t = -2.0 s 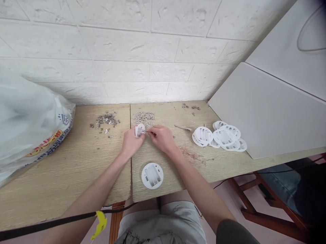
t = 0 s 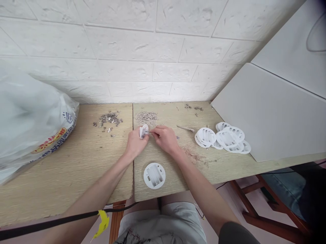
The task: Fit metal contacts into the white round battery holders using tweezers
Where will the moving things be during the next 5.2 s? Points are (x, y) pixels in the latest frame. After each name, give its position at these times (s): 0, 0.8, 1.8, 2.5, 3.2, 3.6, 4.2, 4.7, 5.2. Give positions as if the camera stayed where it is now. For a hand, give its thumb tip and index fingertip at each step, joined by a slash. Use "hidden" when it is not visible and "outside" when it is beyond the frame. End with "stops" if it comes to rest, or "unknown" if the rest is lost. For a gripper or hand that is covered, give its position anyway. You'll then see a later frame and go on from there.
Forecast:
white round battery holder: (144, 131) (143, 130) (143, 130) (144, 131) (142, 128) (142, 128) (153, 133) (151, 137) (150, 144)
thin dark-handled metal tool: (152, 133) (153, 132) (153, 132) (151, 132) (155, 128) (159, 124) (162, 122) (159, 126) (163, 124)
left hand: (146, 134)/(147, 134) (146, 134)/(146, 135) (147, 134)/(146, 135) (146, 134)/(147, 134) (144, 133)/(145, 132) (148, 130)/(148, 129) (150, 125)/(154, 125) (150, 131)/(150, 130) (148, 139)/(148, 139)
right hand: (153, 133)/(150, 135) (154, 132)/(150, 133) (152, 133)/(149, 133) (153, 133)/(149, 134) (155, 130)/(149, 128) (157, 124)/(152, 120) (157, 125)/(155, 123) (154, 128)/(151, 128) (157, 125)/(154, 125)

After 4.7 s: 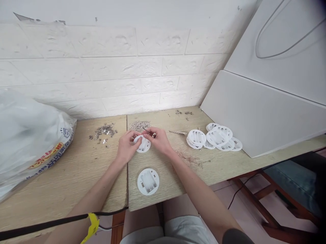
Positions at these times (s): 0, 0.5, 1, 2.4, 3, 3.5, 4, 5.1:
white round battery holder: (143, 143) (143, 151) (143, 157) (141, 146) (142, 147) (135, 140) (138, 142) (139, 144)
thin dark-handled metal tool: (149, 132) (153, 130) (151, 131) (179, 115) (151, 129) (154, 127) (148, 133) (147, 135)
left hand: (142, 138)/(142, 137) (141, 146)/(142, 146) (141, 152)/(142, 153) (139, 142)/(140, 141) (142, 142)/(143, 141) (135, 140)/(135, 138) (137, 141)/(138, 138) (138, 143)/(139, 141)
right hand: (145, 135)/(142, 134) (148, 131)/(145, 132) (149, 131)/(146, 133) (179, 117)/(178, 119) (146, 134)/(144, 132) (146, 133)/(145, 131) (141, 139)/(140, 139) (144, 141)/(142, 143)

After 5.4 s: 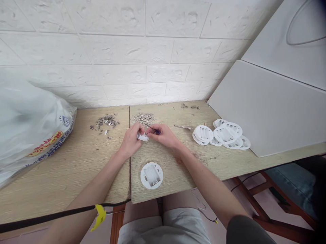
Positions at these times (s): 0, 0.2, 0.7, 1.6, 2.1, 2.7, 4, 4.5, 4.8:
left hand: (141, 136)/(143, 134) (140, 136)/(143, 134) (139, 137)/(142, 133) (139, 137)/(142, 136) (140, 135)/(144, 134) (149, 133)/(147, 127) (151, 132)/(148, 131) stops
right hand: (148, 135)/(147, 136) (148, 134)/(146, 135) (148, 136)/(149, 138) (148, 136)/(145, 136) (150, 132)/(148, 132) (150, 128)/(148, 127) (147, 132)/(149, 132) stops

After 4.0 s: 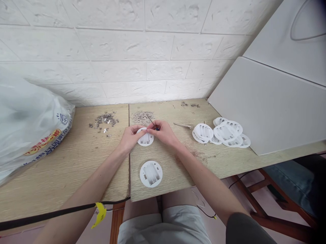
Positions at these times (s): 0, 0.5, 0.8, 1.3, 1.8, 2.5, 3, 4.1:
white round battery holder: (145, 137) (145, 138) (145, 137) (149, 126) (141, 126) (134, 122) (138, 123) (141, 124)
left hand: (150, 130)/(148, 130) (149, 130)/(148, 131) (149, 131)/(148, 130) (146, 125)/(148, 120) (136, 117)/(143, 120) (129, 114)/(139, 117) (132, 113)/(140, 118) (139, 118)/(144, 118)
right hand: (147, 130)/(148, 130) (147, 131)/(148, 128) (147, 131)/(147, 129) (149, 123)/(151, 125) (150, 122)/(148, 123) (147, 122)/(143, 124) (150, 121)/(148, 121) (154, 126)/(150, 127)

